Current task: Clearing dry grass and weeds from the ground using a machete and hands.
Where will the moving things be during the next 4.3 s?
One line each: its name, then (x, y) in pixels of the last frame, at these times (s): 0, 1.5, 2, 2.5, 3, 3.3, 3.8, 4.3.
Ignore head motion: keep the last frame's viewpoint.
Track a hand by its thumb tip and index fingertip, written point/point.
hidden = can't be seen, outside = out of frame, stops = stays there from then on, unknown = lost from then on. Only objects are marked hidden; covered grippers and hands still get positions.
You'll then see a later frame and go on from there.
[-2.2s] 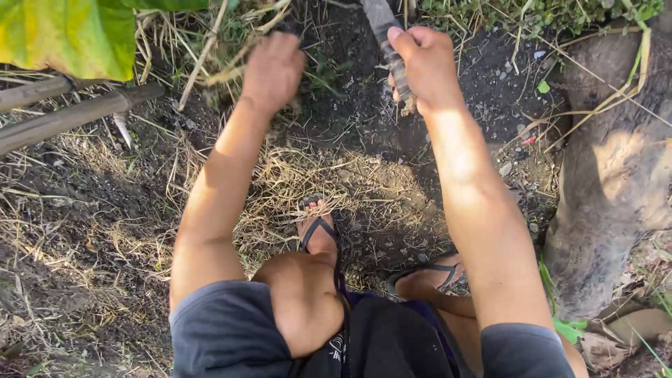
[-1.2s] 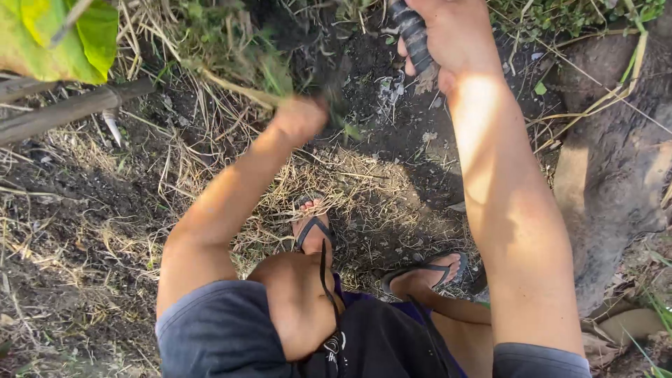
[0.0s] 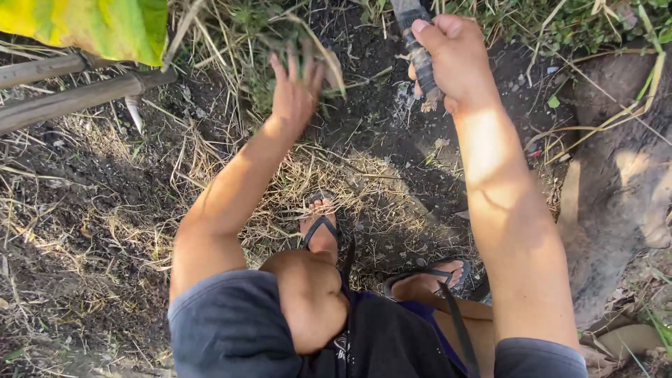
machete with black handle: (407, 15) (356, 10) (360, 59) (399, 111) (436, 116) (465, 97) (471, 106) (438, 140)
bunch of dry grass and weeds: (262, 63) (259, 60) (239, 48) (311, 135) (311, 114) (300, 124) (288, 164) (261, 138)
left hand: (308, 94)/(316, 60) (297, 79)/(299, 46) (246, 54)/(238, 63) (338, 160)/(347, 150) (352, 84)/(339, 47) (317, 141)/(301, 144) (295, 186)/(300, 150) (344, 125)/(353, 101)
right hand: (420, 23)/(416, 41) (368, 26)/(375, 43) (395, 88)/(408, 84) (428, 130)/(441, 117) (450, 146)/(463, 143) (467, 140)/(480, 137) (480, 134)/(491, 136) (450, 164)/(454, 168)

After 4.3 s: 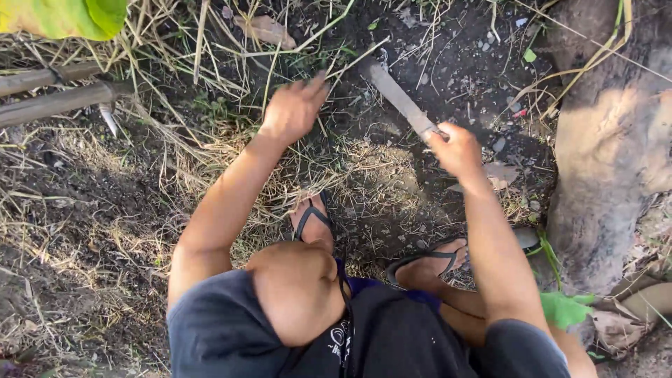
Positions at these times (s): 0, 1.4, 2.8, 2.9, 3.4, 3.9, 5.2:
machete with black handle: (412, 111) (354, 115) (485, 111) (498, 105) (498, 86) (500, 67) (509, 31)
bunch of dry grass and weeds: (231, 131) (241, 135) (239, 129) (236, 123) (164, 41) outside outside
left hand: (311, 108)/(318, 84) (286, 114)/(278, 106) (245, 165)/(249, 151) (242, 162)/(242, 144) (226, 16)/outside outside outside
right hand: (427, 134)/(433, 138) (375, 139)/(382, 142) (502, 126)/(510, 120) (513, 123)/(522, 116) (515, 114)/(524, 102) (513, 91)/(528, 76) (523, 48)/(515, 47)

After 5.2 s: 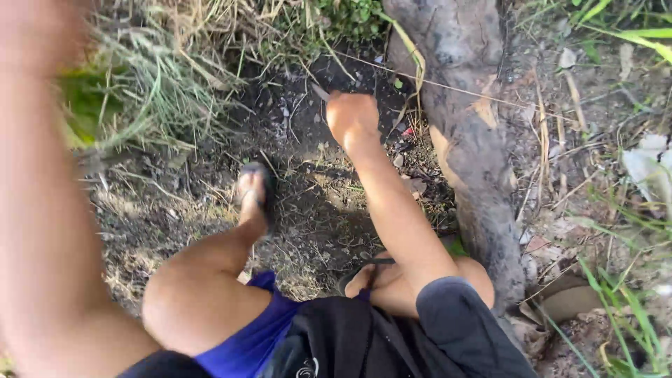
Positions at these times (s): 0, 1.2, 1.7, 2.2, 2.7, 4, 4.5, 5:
machete with black handle: (323, 94) (364, 107) (367, 92) (362, 68) (378, 76) (380, 100) (360, 123) (337, 119)
clump of leafy green weeds: (346, 19) (346, 19) outside outside outside outside outside (276, 3)
left hand: (87, 27)/(91, 25) (374, 48)/(385, 30) (365, 34)/(365, 31) (363, 27)/(363, 29) (361, 30)/(357, 28) (314, 45)/(330, 25) (288, 55)/(292, 8) unknown
right hand: (338, 104)/(339, 103) (349, 130)/(350, 140) (353, 118)/(365, 126) (355, 80)/(354, 88) (367, 96)/(372, 109) (373, 124)/(386, 124) (352, 155)/(363, 156) (333, 148)/(348, 145)

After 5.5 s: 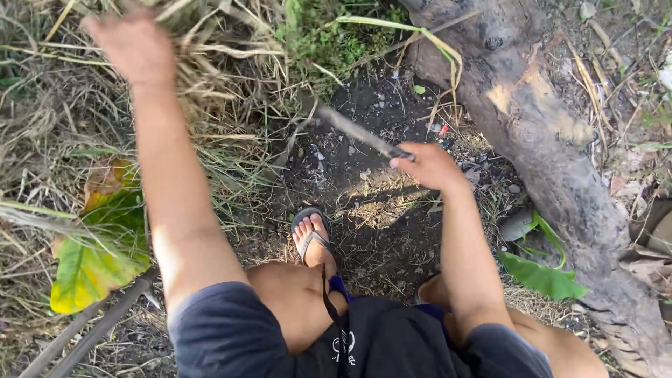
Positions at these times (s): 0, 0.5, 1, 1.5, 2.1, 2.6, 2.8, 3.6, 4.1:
machete with black handle: (368, 138) (346, 133) (387, 168) (391, 98) (375, 63) (408, 125) (411, 123) (396, 114) (401, 112)
clump of leafy green weeds: (336, 40) (336, 40) (336, 40) (323, 3) (316, 25) (322, 14) (329, 23) (313, 18) (316, 13)
left hand: (142, 27)/(133, 17) (175, 58)/(118, 24) (393, 80)/(398, 62) (353, 52)/(344, 31) (326, 76)/(324, 71) (339, 74)/(336, 61) (388, 63)/(382, 54) (354, 36)/(339, 36) (352, 45)/(341, 41)
right hand: (391, 167)/(395, 161) (362, 161)/(371, 161) (397, 189)/(405, 187) (413, 137)/(424, 128) (403, 105)/(416, 92) (412, 153)/(422, 150) (415, 154)/(424, 155) (401, 149)/(409, 152) (408, 142)/(404, 149)

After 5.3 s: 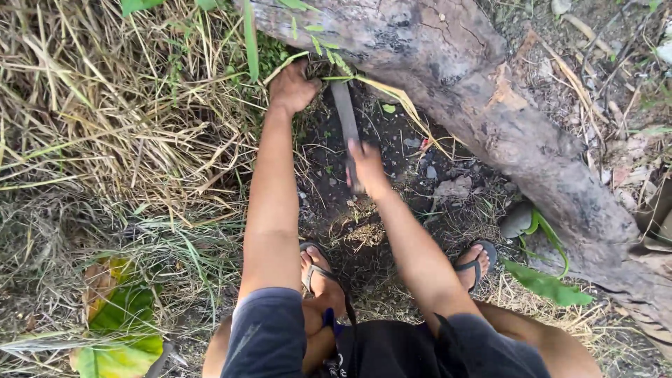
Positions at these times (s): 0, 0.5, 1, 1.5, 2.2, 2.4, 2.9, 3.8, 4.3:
machete with black handle: (348, 121) (346, 129) (338, 124) (346, 102) (378, 122) (371, 133) (351, 153) (367, 169) (337, 124)
clump of leafy green weeds: (268, 58) (267, 52) (268, 58) (271, 60) (260, 70) (249, 81) (257, 75) (235, 48) (243, 80)
left hand: (320, 83)/(305, 61) (319, 83)/(308, 63) (319, 83)/(304, 60) (317, 79)/(305, 58) (297, 127)/(292, 113) (276, 142)/(278, 135) (334, 90)/(321, 78) (287, 69)/(272, 67) (275, 134)/(271, 127)
right hand: (352, 143)/(351, 153) (349, 146)/(346, 150) (340, 141)/(339, 152) (343, 106)/(343, 119) (381, 134)/(385, 137) (378, 153)/(388, 152) (358, 176)/(362, 180) (376, 191)/(376, 187) (353, 162)/(367, 158)

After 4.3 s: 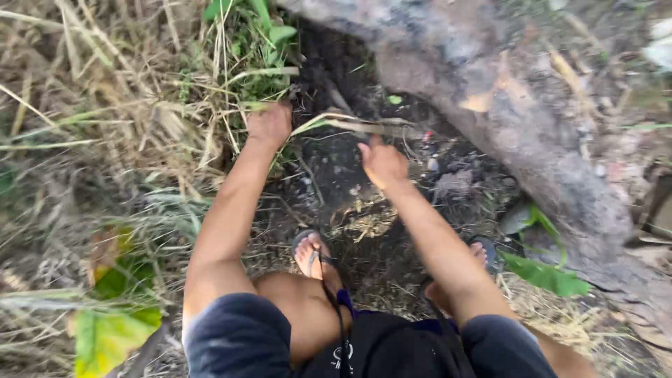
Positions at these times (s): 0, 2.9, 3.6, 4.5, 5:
machete with black handle: (346, 111) (343, 138) (313, 131) (329, 152) (352, 120)
clump of leafy green weeds: (257, 68) (45, 255) (56, 245) stops
left hand: (285, 120)/(282, 114) (131, 100)/(132, 106) (273, 124)/(269, 130) (251, 139)/(246, 138) (295, 111)/(284, 102)
right hand: (361, 148)/(374, 146) (349, 171)/(352, 176) (329, 159)/(336, 160) (343, 179)/(349, 176) (371, 148)/(383, 144)

